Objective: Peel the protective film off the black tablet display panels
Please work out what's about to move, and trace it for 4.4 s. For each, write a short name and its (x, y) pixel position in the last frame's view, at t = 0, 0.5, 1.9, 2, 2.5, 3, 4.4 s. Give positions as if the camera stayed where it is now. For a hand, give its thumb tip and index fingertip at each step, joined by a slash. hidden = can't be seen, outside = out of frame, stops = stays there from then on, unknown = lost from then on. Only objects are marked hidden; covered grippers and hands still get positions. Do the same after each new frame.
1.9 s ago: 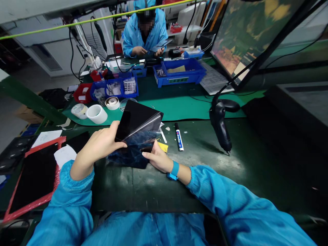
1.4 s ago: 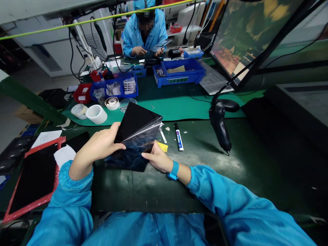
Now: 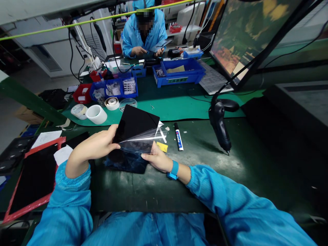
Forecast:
black tablet display panel with clear film: (131, 139) (131, 139) (132, 139) (132, 139) (132, 139) (135, 137) (140, 136)
left hand: (119, 145)/(120, 130) (119, 144)/(119, 129) (117, 145)/(120, 131) (117, 145)/(119, 130) (117, 145)/(119, 130) (116, 145)/(120, 129) (132, 155)/(133, 135)
right hand: (141, 156)/(141, 136) (141, 155)/(140, 135) (141, 156)/(141, 133) (141, 157)/(140, 133) (141, 157)/(139, 136) (142, 155)/(140, 138) (151, 142)/(149, 144)

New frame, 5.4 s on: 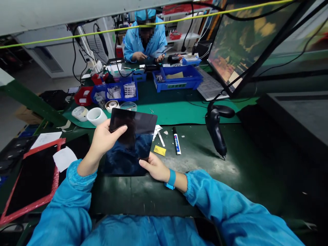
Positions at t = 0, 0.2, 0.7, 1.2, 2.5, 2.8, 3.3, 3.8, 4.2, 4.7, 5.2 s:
black tablet display panel with clear film: (129, 143) (128, 146) (129, 141) (132, 137) (139, 145) (138, 142) (137, 147) (138, 149) (145, 153) (148, 152) (151, 150)
left hand: (126, 126)/(121, 126) (116, 118)/(116, 124) (111, 119)/(107, 116) (105, 115)/(102, 129) (126, 146)/(125, 142) (122, 144)/(121, 141) (120, 136)/(114, 125) (118, 133)/(109, 135) (127, 149)/(124, 154) (128, 152)/(127, 158) (130, 153)/(129, 161)
right hand: (140, 161)/(134, 155) (142, 157)/(136, 151) (146, 142)/(144, 144) (155, 135)/(159, 131) (178, 119)/(185, 119) (173, 127)/(184, 130) (172, 150)/(183, 146) (175, 153)/(185, 146) (187, 125)/(181, 114) (164, 143)/(162, 131) (173, 131)/(164, 132)

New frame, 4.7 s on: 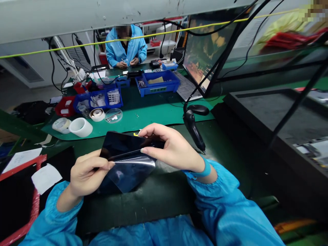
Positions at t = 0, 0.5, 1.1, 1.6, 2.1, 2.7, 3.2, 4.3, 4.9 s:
right hand: (141, 150)/(139, 138) (147, 138)/(140, 140) (144, 146)/(142, 144) (144, 148)/(143, 146) (140, 150)/(148, 151) (140, 136)/(148, 150) (144, 128)/(145, 147) (149, 148)/(139, 137) (170, 132)/(157, 134)

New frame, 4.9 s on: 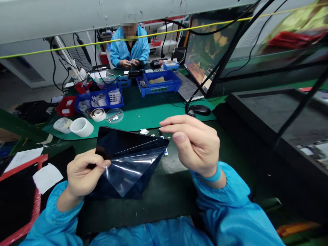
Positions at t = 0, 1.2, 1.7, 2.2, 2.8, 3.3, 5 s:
black tablet display panel with clear film: (127, 161) (125, 162) (123, 162) (130, 156) (128, 158) (126, 157) (124, 155)
left hand: (108, 160)/(103, 168) (107, 161)/(104, 168) (108, 161)/(105, 169) (109, 166)/(115, 172) (115, 167)/(121, 171) (119, 167)/(118, 161) unknown
right hand: (172, 133)/(158, 135) (167, 150)/(151, 142) (155, 160)/(139, 140) (152, 147)/(138, 133) (138, 155)/(125, 144) (138, 156)/(125, 145) (132, 158)/(136, 152)

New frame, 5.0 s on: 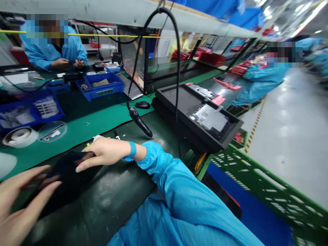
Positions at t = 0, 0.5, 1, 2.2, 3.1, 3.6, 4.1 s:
black tablet display panel with clear film: (67, 176) (54, 137) (21, 160) (58, 136) (268, 24) (186, 97) (187, 98)
right hand: (78, 174)/(84, 165) (91, 127)/(88, 141) (62, 175)/(52, 166) (75, 147)/(72, 145) (244, 81)/(216, 73) (192, 91)/(192, 93) (185, 100)/(187, 101)

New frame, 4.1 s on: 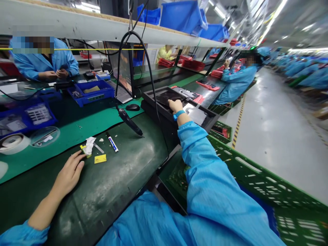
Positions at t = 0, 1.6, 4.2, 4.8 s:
left hand: (82, 163)/(85, 156) outside unknown
right hand: (168, 100)/(170, 101) (114, 169)/(106, 170) (86, 215)/(84, 216) (85, 215)/(84, 218)

